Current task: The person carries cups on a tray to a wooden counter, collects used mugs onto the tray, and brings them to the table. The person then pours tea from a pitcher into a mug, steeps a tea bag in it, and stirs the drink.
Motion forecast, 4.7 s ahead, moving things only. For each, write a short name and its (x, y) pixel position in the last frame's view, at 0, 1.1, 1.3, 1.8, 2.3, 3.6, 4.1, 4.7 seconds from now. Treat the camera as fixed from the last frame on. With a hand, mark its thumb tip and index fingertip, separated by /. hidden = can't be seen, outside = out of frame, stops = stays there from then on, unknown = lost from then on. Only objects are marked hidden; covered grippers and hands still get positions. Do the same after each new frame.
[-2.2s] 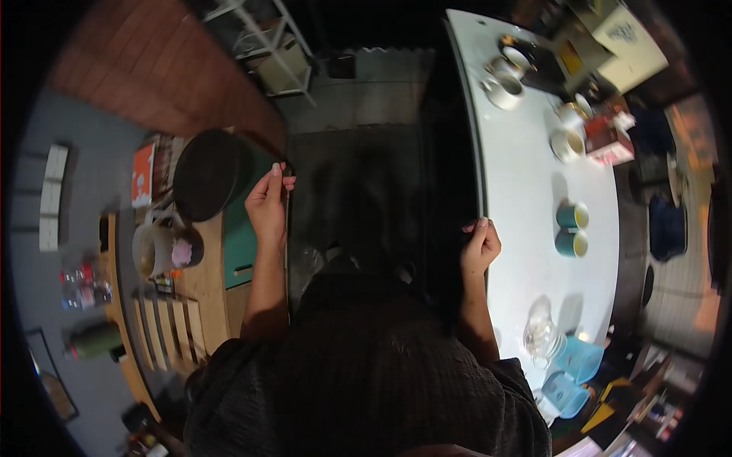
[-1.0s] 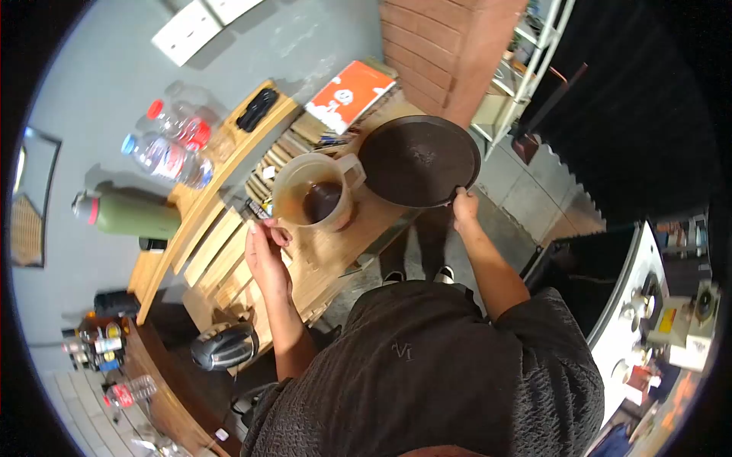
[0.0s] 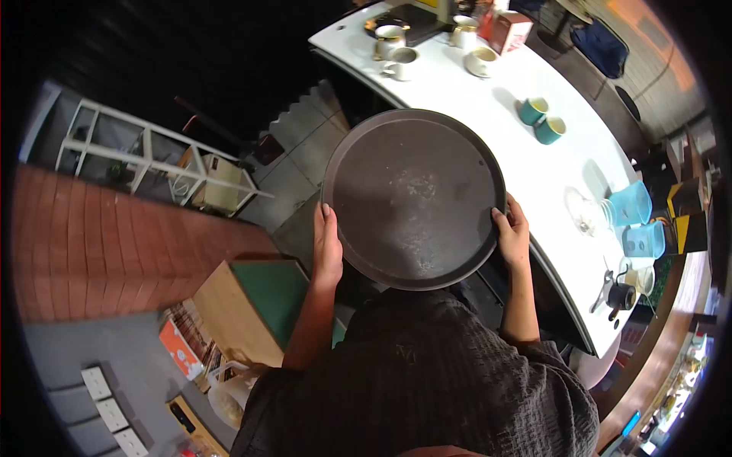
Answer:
round dark brown tray: (413, 199) (484, 111) (478, 111) (473, 115) (479, 119) (503, 114) (508, 114) (511, 126)
teal cup: (533, 111) (533, 111) (533, 111) (530, 96) (490, 94) (512, 84) (512, 84) (512, 90)
teal cup: (550, 130) (550, 130) (550, 130) (550, 130) (550, 130) (521, 129) (485, 143) (471, 150)
left hand: (325, 208)/(329, 196) (406, 123)/(409, 122) (407, 121)/(409, 119) (402, 136)/(404, 135) (409, 137)/(406, 134) (434, 141)/(426, 138) (435, 141)/(427, 137) (438, 116)/(421, 114)
right hand: (498, 210)/(503, 194) (533, 160)/(542, 157) (537, 111)/(556, 94) (522, 99)/(535, 83) (485, 104)/(494, 78) (516, 128)/(536, 105) (484, 147)/(499, 112) (541, 136)/(550, 135)

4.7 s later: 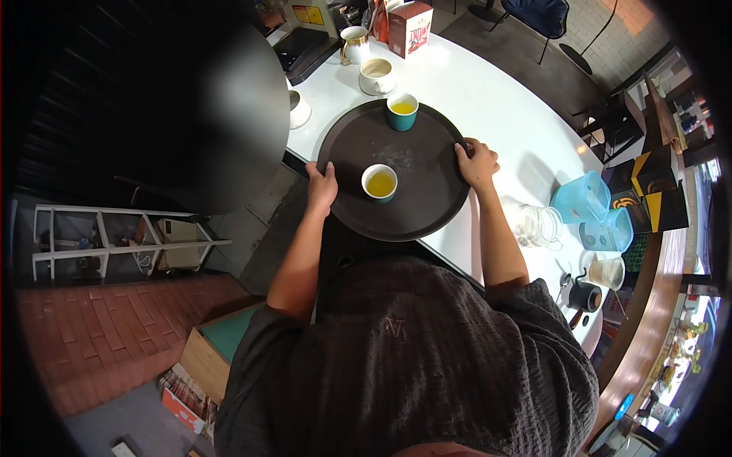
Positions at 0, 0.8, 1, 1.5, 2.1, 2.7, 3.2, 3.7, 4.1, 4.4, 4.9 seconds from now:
round dark brown tray: (393, 170) (337, 200) (272, 215) (163, 231) (137, 150) (156, 75) (180, 37) (214, 3) outside outside outside
teal cup: (401, 112) (317, 123) (236, 145) (125, 190) (113, 120) (149, 47) (178, 9) outside outside outside outside
teal cup: (380, 183) (322, 235) (270, 252) (169, 264) (130, 181) (146, 95) (172, 49) (203, 10) outside outside outside
left hand: (329, 162)/(315, 162) (261, 218)/(247, 214) (216, 238)/(204, 233) (143, 257)/(136, 252) (120, 184)/(115, 184) (140, 88)/(139, 90) (174, 32)/(179, 30) outside outside outside outside
right hand: (455, 149)/(468, 142) (418, 149)/(417, 141) (348, 153)/(352, 148) (191, 178)/(201, 172) (154, 107)/(161, 104) (176, 49)/(184, 47) (195, 28)/(202, 28) (216, 9)/(224, 9) outside/(233, 2) outside outside

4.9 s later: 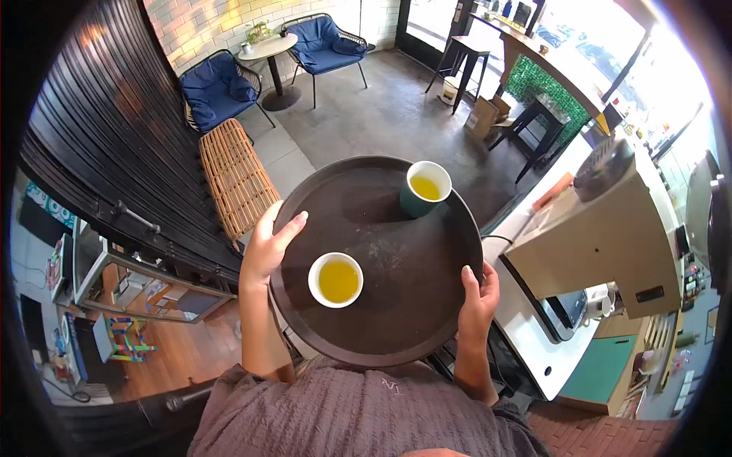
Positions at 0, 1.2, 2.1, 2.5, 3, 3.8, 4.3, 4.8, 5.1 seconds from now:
round dark brown tray: (375, 260) (424, 89) (484, 67) (517, 61) (529, 67) (540, 62) (544, 65) (550, 66) (554, 68)
teal cup: (426, 189) (458, 75) (512, 67) (536, 61) (547, 57) (588, 76) (595, 93) stops
teal cup: (336, 280) (401, 100) (466, 71) (499, 61) (512, 67) (526, 61) (529, 64) (537, 66) (544, 69)
left hand: (303, 217)/(296, 203) (384, 65)/(396, 67) (461, 52)/(468, 56) (493, 47)/(499, 51) (509, 49)/(512, 51) (523, 44)/(525, 47) (527, 47)/(529, 50) (534, 49)/(537, 52) (538, 51)/(541, 55)
right hand: (469, 269)/(476, 259) (471, 107)/(480, 114) (517, 82)/(522, 89) (546, 74)/(556, 79) (543, 57)/(550, 55) (584, 72)/(590, 76) (591, 89)/(598, 94) (594, 77)/(603, 83) (564, 59)/(567, 53)

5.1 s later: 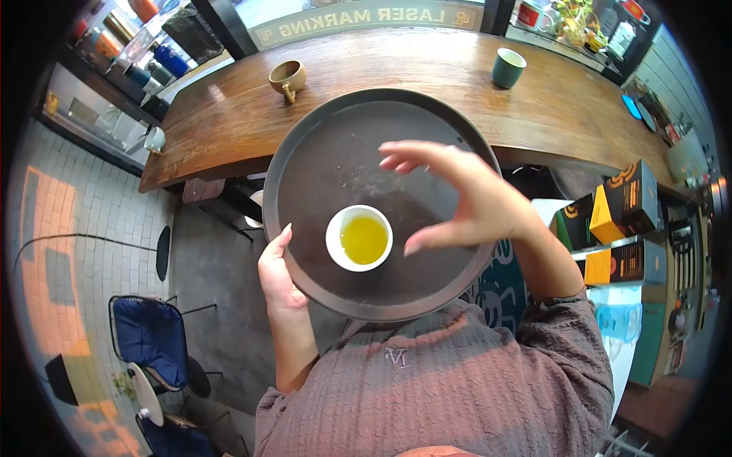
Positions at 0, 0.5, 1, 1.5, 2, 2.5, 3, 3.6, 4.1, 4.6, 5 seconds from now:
round dark brown tray: (381, 203) (373, 234) (330, 223) (389, 192) (403, 183) (288, 238) (193, 297) (176, 286) (175, 272) (157, 303) (161, 306)
teal cup: (359, 238) (378, 249) (570, 131) (591, 100) (600, 106) stops
brown ceramic mug: (288, 78) (288, 78) (288, 78) (288, 78) (288, 78) (288, 78) (288, 78) (283, 79) (243, 99) (166, 228) (209, 233)
left hand: (286, 228)/(303, 215) (279, 226)/(303, 218) (259, 227)/(266, 220) (315, 197)/(316, 183) (337, 191)/(336, 178) (232, 272)/(234, 261) (162, 355)/(164, 341) (154, 338)/(155, 330) (152, 311)/(158, 307) (143, 331)/(149, 329) (146, 331)/(151, 330)
right hand: (415, 245)/(390, 147) (357, 288)/(369, 223) (553, 126)/(583, 125) (579, 93)/(599, 102) (588, 94)/(607, 105) (504, 72)/(513, 67) (274, 116)/(297, 105) (278, 84)/(284, 96) (247, 102)/(250, 115) (168, 231)/(170, 239) (213, 240)/(214, 243)

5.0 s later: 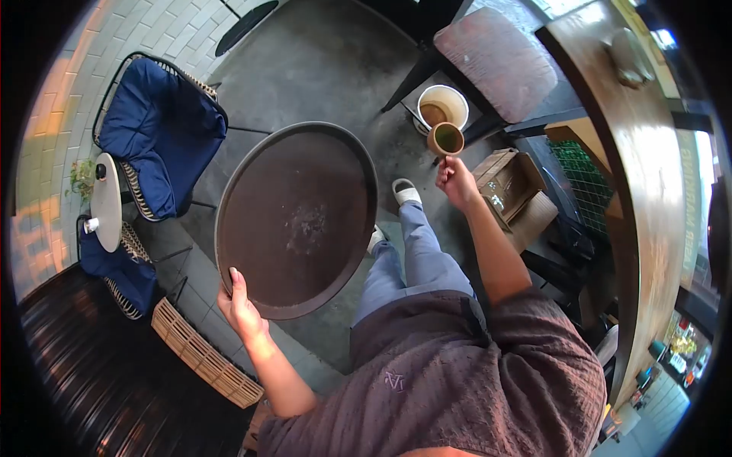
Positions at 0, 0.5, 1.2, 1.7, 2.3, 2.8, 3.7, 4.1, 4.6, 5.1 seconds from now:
round dark brown tray: (296, 221) (316, 200) (317, 201) (322, 218) (340, 225) (336, 202) (308, 180) (281, 199) (262, 190) (288, 176)
brown ceramic mug: (446, 141) (453, 111) (455, 103) (412, 132) (342, 204) (334, 150) (285, 128) (242, 160) (217, 180) (256, 173)
white ceramic mug: (629, 57) (629, 57) (629, 57) (629, 57) (629, 57) (629, 57) (639, 52) (572, 54) (424, 122) (453, 103)
left hand: (230, 270)/(237, 260) (265, 252)/(262, 247) (271, 245)/(271, 240) (268, 258)/(279, 248) (260, 267)/(277, 248) (242, 256)/(261, 235) (223, 259)/(239, 231) (214, 286)/(225, 258) (213, 276)/(222, 250) (239, 234)/(247, 219)
right hand: (447, 159)/(444, 164) (446, 117)/(444, 119) (447, 109)/(447, 113) (428, 149)/(427, 162) (371, 228)/(376, 245) (584, 112)/(590, 122) (650, 72)/(639, 78) (610, 104)/(593, 119) (427, 140)/(423, 145) (444, 112)/(444, 113)

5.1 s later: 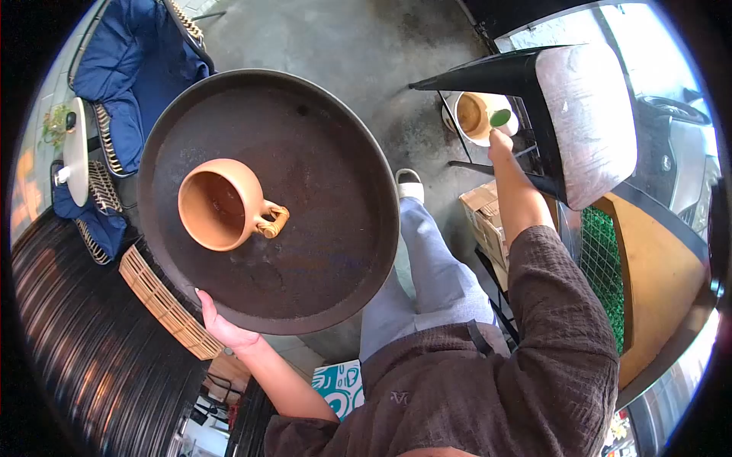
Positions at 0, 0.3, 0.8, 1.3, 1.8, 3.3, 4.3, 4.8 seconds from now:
round dark brown tray: (269, 202) (269, 194) (239, 215) (180, 337) (174, 386) (203, 433) outside outside
brown ceramic mug: (222, 205) (219, 203) (197, 217) (149, 322) (148, 375) (192, 431) outside outside
white ceramic mug: (503, 121) (522, 120) (484, 129) (269, 320) (181, 433) (218, 436) outside outside
left hand: (199, 292)/(210, 264) (207, 285)/(216, 259) (191, 310)/(197, 284) (185, 385)/(182, 368) (193, 412)/(187, 400) (235, 447)/(229, 441) outside outside
right hand: (490, 128)/(488, 129) (518, 137)/(523, 143) (484, 140)/(482, 142) (300, 371)/(310, 379) (185, 447)/(199, 446) (166, 421)/(165, 412) outside outside

